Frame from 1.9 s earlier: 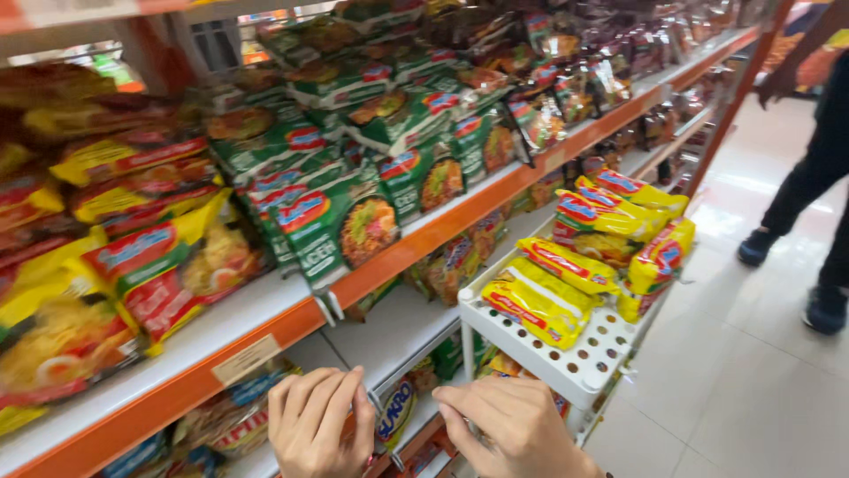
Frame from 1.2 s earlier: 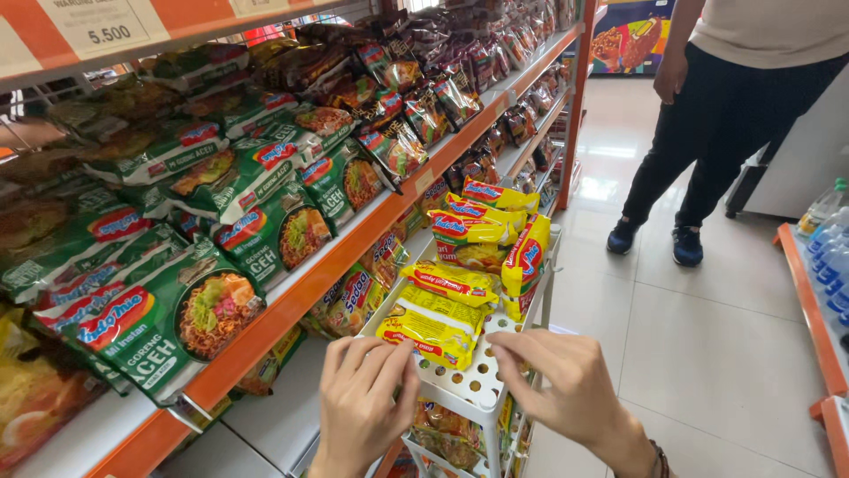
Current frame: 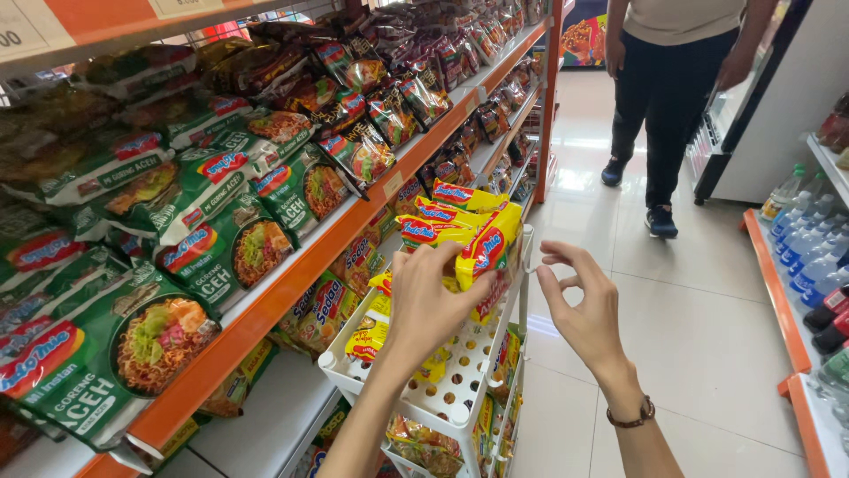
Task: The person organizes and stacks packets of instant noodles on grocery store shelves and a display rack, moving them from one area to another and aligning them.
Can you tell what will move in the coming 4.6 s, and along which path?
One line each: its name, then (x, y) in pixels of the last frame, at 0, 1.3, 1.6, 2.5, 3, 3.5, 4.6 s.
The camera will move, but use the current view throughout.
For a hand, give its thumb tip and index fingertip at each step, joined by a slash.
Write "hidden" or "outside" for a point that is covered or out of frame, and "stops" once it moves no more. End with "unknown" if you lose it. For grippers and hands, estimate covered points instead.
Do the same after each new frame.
yellow Indomie Kari Ayam noodle packet: (490, 250) (437, 302) (317, 350) outside outside outside outside
left hand: (496, 276)/(470, 255) (346, 297)/(382, 285) (162, 388)/(233, 349) outside outside outside outside/(315, 469)
right hand: (542, 267)/(542, 243) (490, 291)/(471, 278) (374, 325)/(360, 301) outside outside outside outside

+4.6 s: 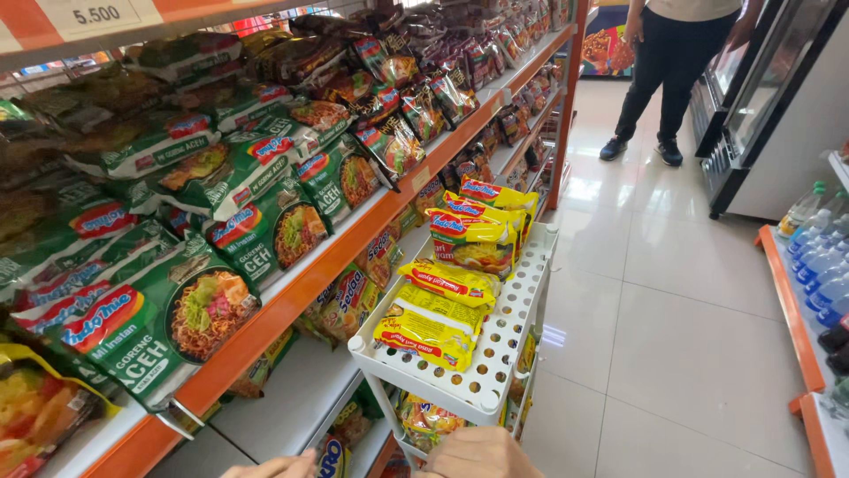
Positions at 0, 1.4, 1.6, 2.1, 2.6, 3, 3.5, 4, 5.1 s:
yellow Indomie Kari Ayam noodle packet: (450, 281) (460, 273) (461, 267) (438, 297) (410, 314) (361, 335) (136, 413) outside outside
left hand: outside/(331, 449) (409, 272)/(423, 256) (409, 262)/(422, 241) (371, 278)/(365, 241) (327, 299)/(310, 260) (260, 333)/(239, 296) outside outside outside
right hand: outside (486, 292)/(482, 266) (486, 281)/(481, 249) (480, 268)/(463, 266) (460, 275)/(441, 273) (406, 289)/(392, 290) (224, 335)/(208, 333) outside outside

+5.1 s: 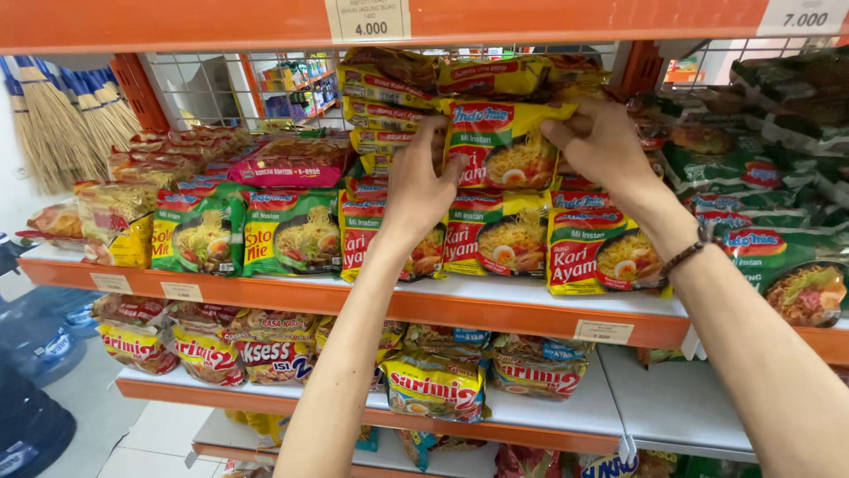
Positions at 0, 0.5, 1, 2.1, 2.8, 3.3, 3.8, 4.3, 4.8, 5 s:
yellow Indomie Kari Ayam noodle packet: (504, 146) (498, 152) (501, 146) hidden hidden hidden hidden (487, 157) stops
yellow Indomie Kari Ayam noodle packet: outside outside outside outside outside outside outside outside (759, 287) (690, 258)
left hand: (462, 154)/(453, 123) (464, 162)/(448, 114) (507, 188)/(510, 149) outside outside outside outside outside (690, 277)/(682, 220) (627, 253)/(617, 196)
right hand: (547, 120)/(549, 111) (537, 133)/(556, 107) (514, 205)/(514, 171) outside outside outside outside outside (832, 306)/(828, 260) (757, 267)/(747, 225)

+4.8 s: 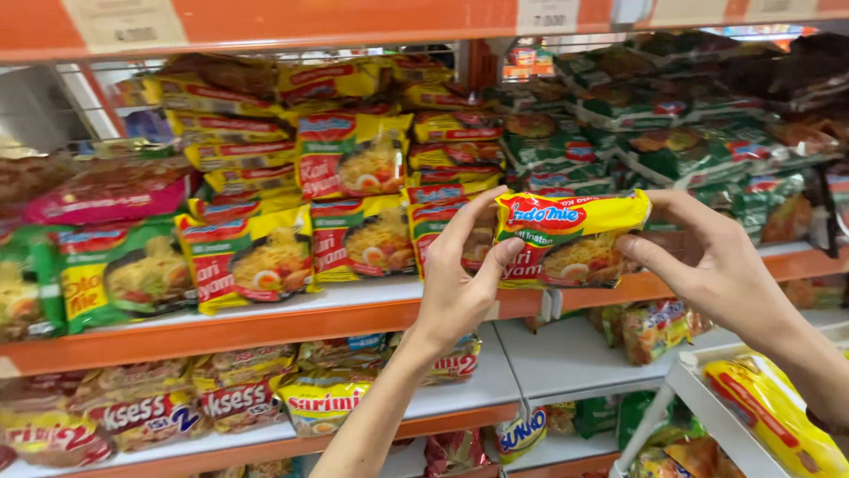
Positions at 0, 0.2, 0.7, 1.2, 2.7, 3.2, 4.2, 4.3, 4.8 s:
yellow Indomie Kari Ayam noodle packet: (568, 239) (512, 223) (467, 145) (455, 125) (472, 151) stops
yellow Indomie Kari Ayam noodle packet: (776, 412) (776, 412) (776, 412) (776, 412) (776, 412) (776, 412) (799, 407) (801, 392) (845, 379)
left hand: (517, 240)/(505, 192) (464, 227)/(449, 178) (425, 147)/(400, 129) (407, 122)/(400, 110) (559, 199)/(568, 188) (822, 293)/(829, 294) (780, 384)/(791, 376) (790, 373)/(801, 364) (817, 330)/(826, 303)
right hand: (623, 245)/(618, 210) (567, 223)/(558, 190) (518, 140)/(518, 107) (496, 117)/(501, 95) (620, 249)/(630, 250) outside outside/(823, 381) outside/(846, 371) outside

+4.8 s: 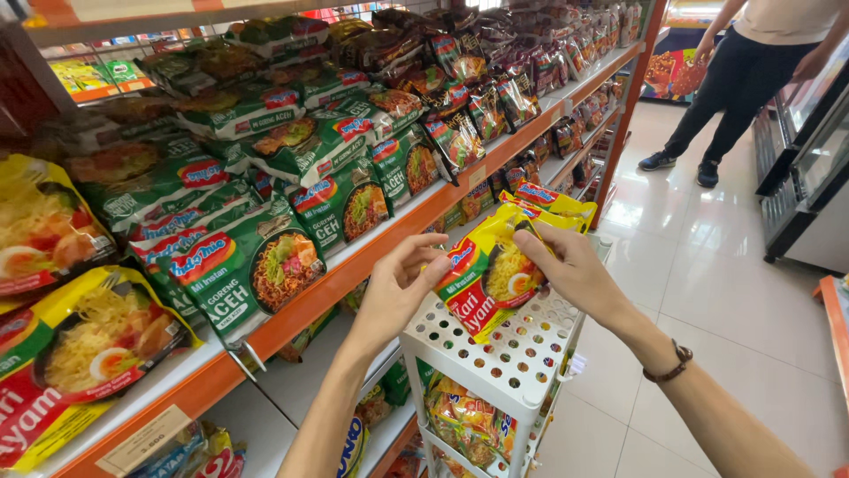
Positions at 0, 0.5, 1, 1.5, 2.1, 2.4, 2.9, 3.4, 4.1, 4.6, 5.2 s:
yellow Indomie Kari Ayam noodle packet: (491, 275) (486, 262) (369, 270) (93, 340) outside outside outside outside outside outside outside
left hand: (450, 262)/(450, 234) (455, 290)/(426, 234) (303, 335)/(302, 275) outside outside unknown
right hand: (516, 237)/(513, 260) (528, 231)/(506, 243) (419, 222)/(410, 240) (166, 259)/(165, 277) outside outside outside outside outside outside (307, 442)/(256, 423)

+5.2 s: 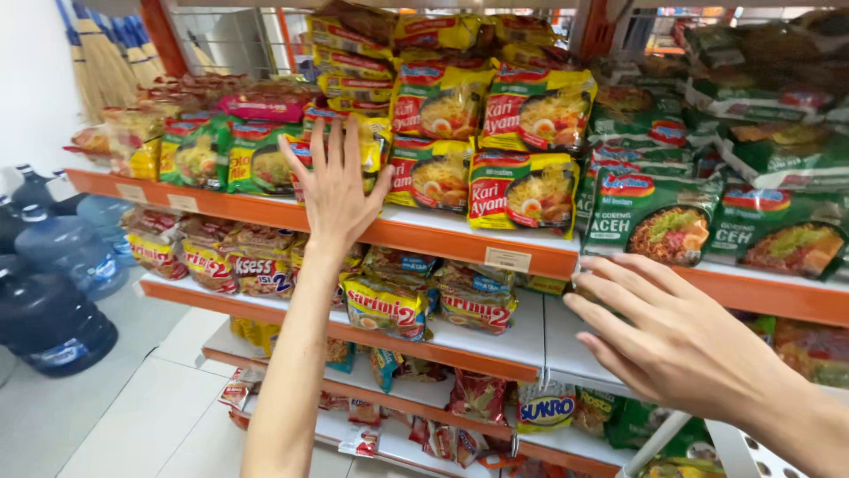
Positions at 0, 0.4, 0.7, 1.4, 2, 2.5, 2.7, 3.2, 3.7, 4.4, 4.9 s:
yellow Indomie Kari Ayam noodle packet: (345, 149) (350, 160) (345, 172) (361, 92) (358, 104) (357, 103) (359, 108) (359, 108) hidden hidden hidden
left hand: (392, 163)/(353, 116) (384, 183)/(328, 134) (378, 178)/(323, 136) (386, 96)/(336, 58) (386, 88)/(344, 50) (376, 133)/(363, 96) (382, 153)/(369, 106) (632, 323)/(653, 310) outside outside outside
right hand: (581, 341)/(567, 300) (415, 198)/(405, 168) (381, 168)/(364, 120) (373, 196)/(369, 167) (366, 217)/(365, 182) (379, 233)/(372, 190) (406, 253)/(389, 214) (633, 391)/(676, 394) outside outside outside

